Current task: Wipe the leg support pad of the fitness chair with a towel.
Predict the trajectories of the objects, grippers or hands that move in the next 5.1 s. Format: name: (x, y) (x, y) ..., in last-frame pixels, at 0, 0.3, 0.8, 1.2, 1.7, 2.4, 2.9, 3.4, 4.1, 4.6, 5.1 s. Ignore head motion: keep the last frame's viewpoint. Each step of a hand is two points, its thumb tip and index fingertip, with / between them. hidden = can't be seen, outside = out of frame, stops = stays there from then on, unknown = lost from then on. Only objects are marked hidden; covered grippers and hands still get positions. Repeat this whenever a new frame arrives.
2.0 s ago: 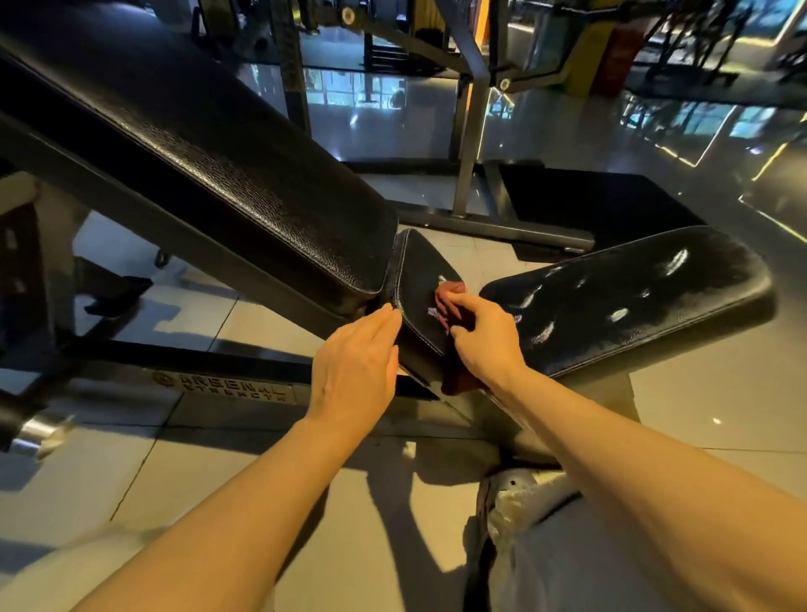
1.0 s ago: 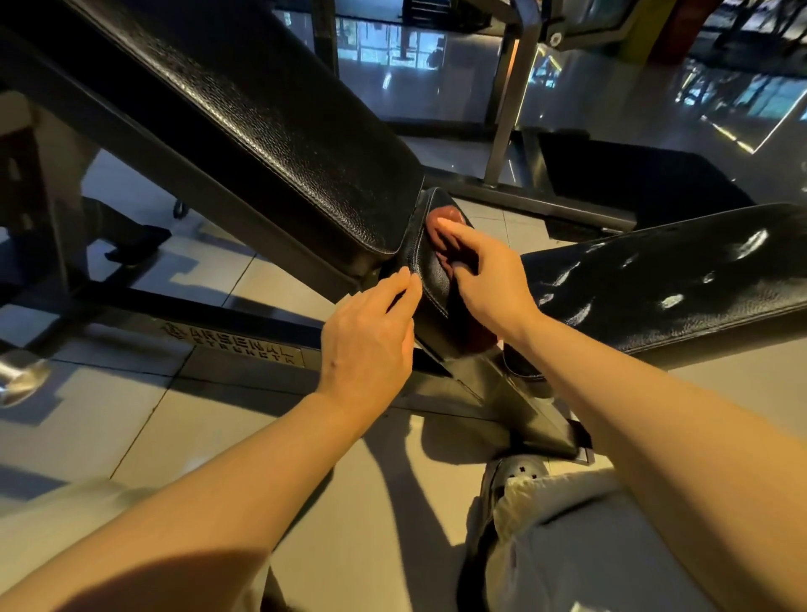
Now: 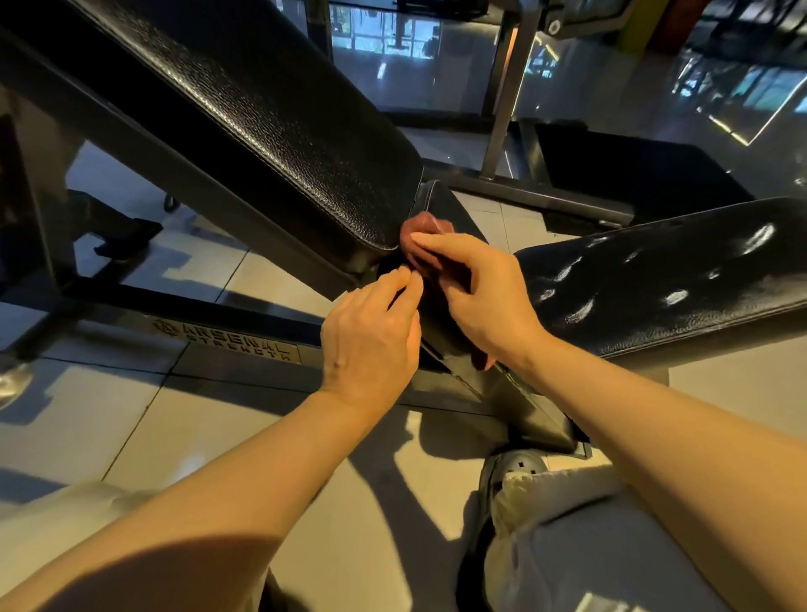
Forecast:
reddish-brown towel: (427, 242) (468, 258) (453, 221) (443, 202) (460, 192) (482, 235) (472, 231) (444, 246) (443, 206) (443, 180) (445, 186)
left hand: (409, 310)/(414, 278) (428, 318)/(426, 275) (434, 319)/(431, 275) (463, 308)/(439, 276) (456, 305)/(439, 279) (458, 314)/(439, 280) (445, 332)/(428, 271) (431, 323)/(408, 264) (428, 308)/(407, 265) (440, 303)/(406, 267) (439, 310)/(406, 265)
right hand: (443, 278)/(418, 233) (475, 283)/(467, 237) (467, 253)/(452, 209) (459, 238)/(441, 193) (464, 218)/(455, 179) (484, 267)/(474, 232) (487, 269)/(476, 213) (443, 260)/(433, 214) (455, 233)/(438, 202) (463, 226)/(436, 185) (458, 232)/(436, 192)

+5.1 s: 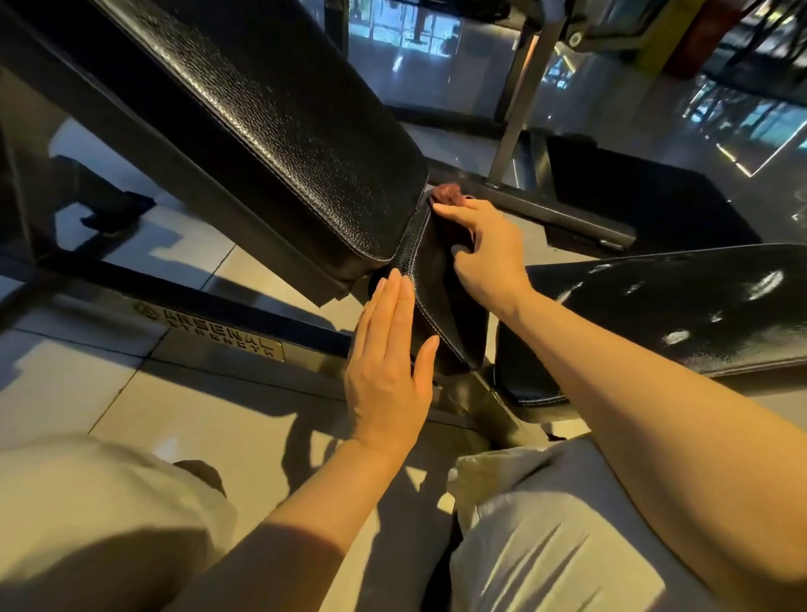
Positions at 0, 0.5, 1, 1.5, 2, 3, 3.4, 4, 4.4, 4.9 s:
reddish-brown towel: (449, 197) (429, 228) (437, 224) (471, 208) (478, 291) (476, 315) (465, 235) (484, 239) (466, 288) (589, 273)
left hand: (430, 329)/(400, 278) (430, 333)/(398, 279) (437, 338)/(413, 286) (448, 343)/(422, 293) (431, 345)/(418, 294) (418, 356)/(418, 296) (441, 330)/(422, 282) (442, 322)/(425, 278) (431, 342)/(409, 285) (557, 377)/(549, 312)
right hand: (458, 246)/(439, 201) (437, 273)/(414, 236) (438, 251)/(431, 212) (469, 233)/(467, 203) (470, 301)/(472, 261) (475, 347)/(469, 290) (471, 270)/(461, 224) (482, 269)/(472, 235) (467, 318)/(450, 267) (584, 342)/(580, 262)

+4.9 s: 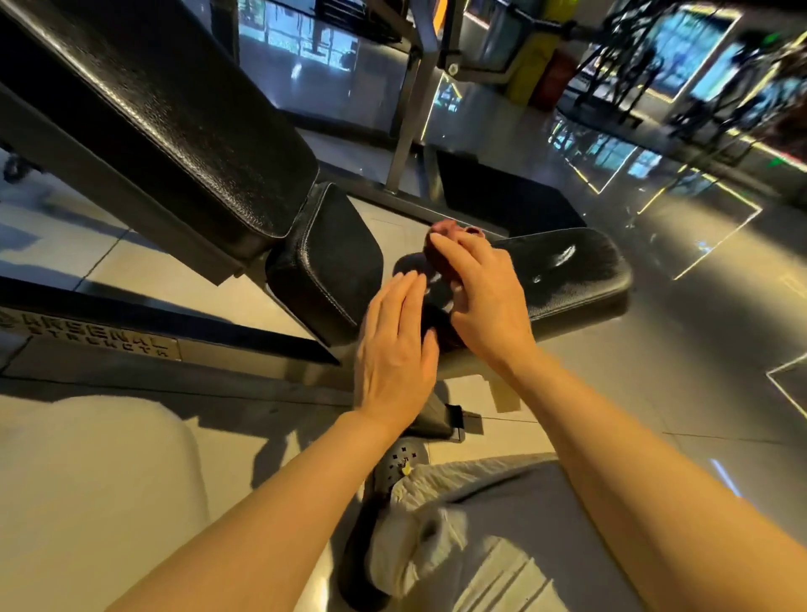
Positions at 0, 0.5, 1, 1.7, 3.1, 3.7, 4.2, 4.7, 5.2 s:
reddish-brown towel: (445, 246) (566, 234) (563, 229) (538, 255) (491, 267) (495, 239) (460, 263) (442, 271) (437, 273)
left hand: (426, 326)/(418, 276) (486, 345)/(490, 312) (491, 337)/(492, 309) (488, 338)/(489, 310) (460, 336)/(438, 315) (453, 341)/(429, 316) (437, 343)/(417, 318) (437, 360)/(414, 326) (430, 367)/(409, 331)
right hand: (447, 300)/(438, 237) (537, 260)/(552, 238) (545, 260)/(547, 240) (535, 271)/(535, 247) (486, 289)/(492, 264) (483, 257)/(492, 244) (453, 279)/(459, 258) (431, 290)/(434, 267) (430, 287)/(433, 267)

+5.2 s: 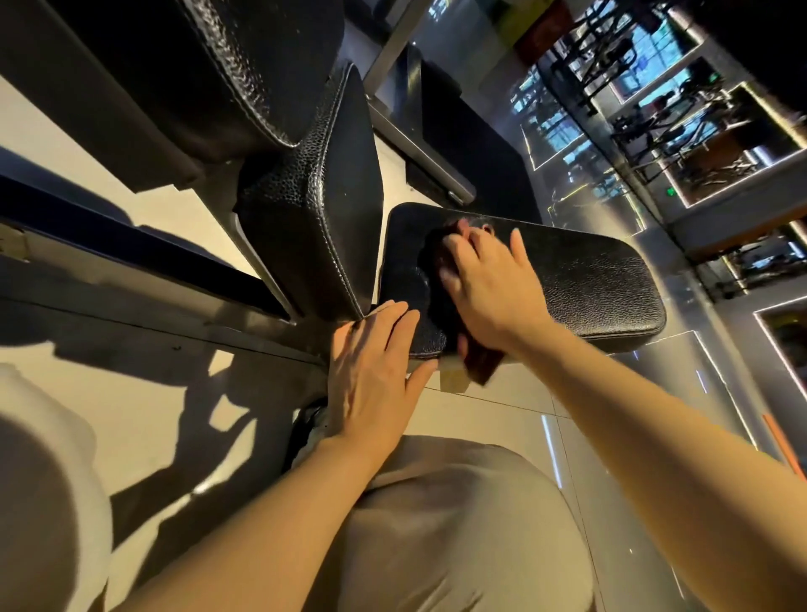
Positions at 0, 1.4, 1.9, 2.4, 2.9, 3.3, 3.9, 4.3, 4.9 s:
reddish-brown towel: (456, 250) (399, 250) (396, 296) (410, 315) (524, 320) (518, 324) (490, 331) (496, 306) (567, 295)
left hand: (425, 369)/(410, 319) (393, 381)/(387, 335) (381, 398)/(383, 352) (370, 410)/(383, 354) (522, 372)/(512, 284) (504, 367)/(523, 265) (502, 302)/(466, 289) (467, 341)/(470, 298) (469, 365)/(485, 322)
right hand: (446, 267)/(451, 238) (387, 283)/(384, 257) (395, 334)/(381, 306) (411, 352)/(396, 318) (550, 281)/(539, 264) (547, 255)/(518, 279) (489, 345)/(507, 292) (458, 346)/(471, 305) (551, 344)/(552, 308)

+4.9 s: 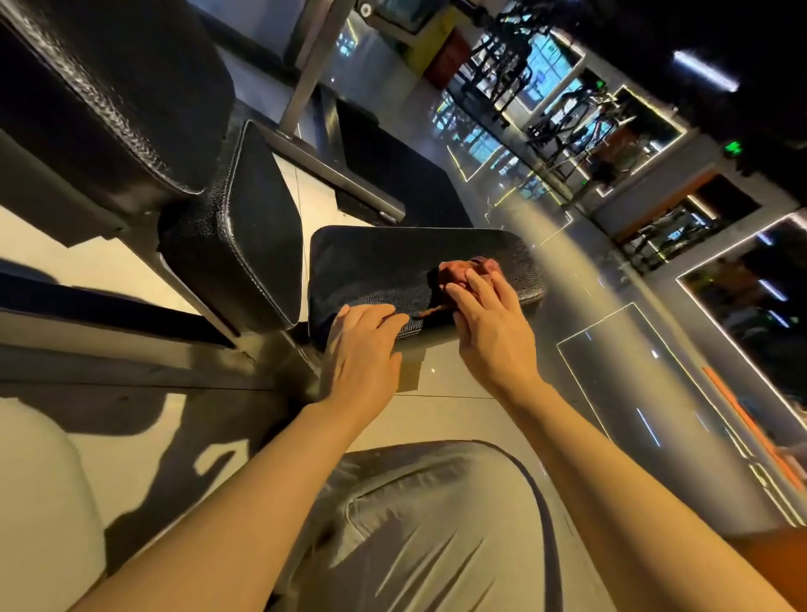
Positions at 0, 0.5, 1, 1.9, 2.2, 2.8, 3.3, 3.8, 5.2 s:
reddish-brown towel: (464, 276) (457, 269) (476, 271) (432, 273) (491, 239) (465, 269) (496, 238) (458, 246) (341, 315)
left hand: (395, 348)/(402, 309) (393, 332)/(401, 307) (397, 324)/(398, 302) (384, 335)/(385, 311) (382, 339)/(386, 313) (402, 326)/(409, 307) (392, 316)/(391, 299) (363, 332)/(365, 317) (324, 394)/(333, 362)
right hand: (460, 318)/(456, 289) (463, 304)/(450, 282) (481, 308)/(471, 284) (441, 317)/(425, 286) (482, 269)/(473, 246) (466, 303)/(457, 282) (490, 268)/(480, 250) (458, 274)/(444, 254) (372, 351)/(340, 325)

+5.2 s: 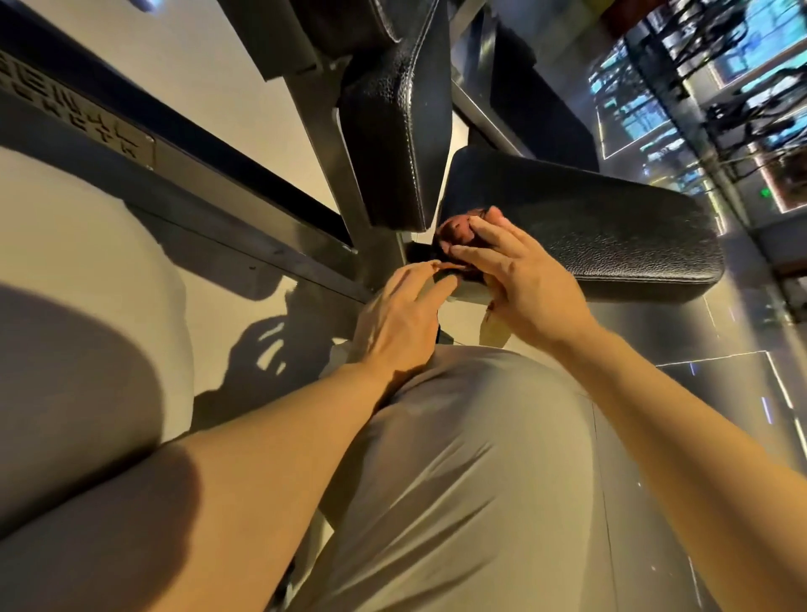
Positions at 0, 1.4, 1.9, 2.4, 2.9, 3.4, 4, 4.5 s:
reddish-brown towel: (464, 233) (476, 140) (668, 186) (460, 190) (477, 206) (490, 230) (523, 248) (695, 302)
left hand: (425, 307)/(443, 278) (472, 243)/(478, 230) (502, 256)/(508, 240) (435, 277)/(444, 251) (423, 272)/(430, 248) (411, 278)/(420, 254) (429, 295)/(448, 255) (504, 304)/(546, 266)
right hand: (485, 280)/(460, 244) (477, 167)/(461, 150) (652, 212)/(643, 195) (458, 230)/(443, 198) (478, 252)/(472, 223) (500, 287)/(486, 252) (516, 313)/(513, 266) (630, 334)/(677, 297)

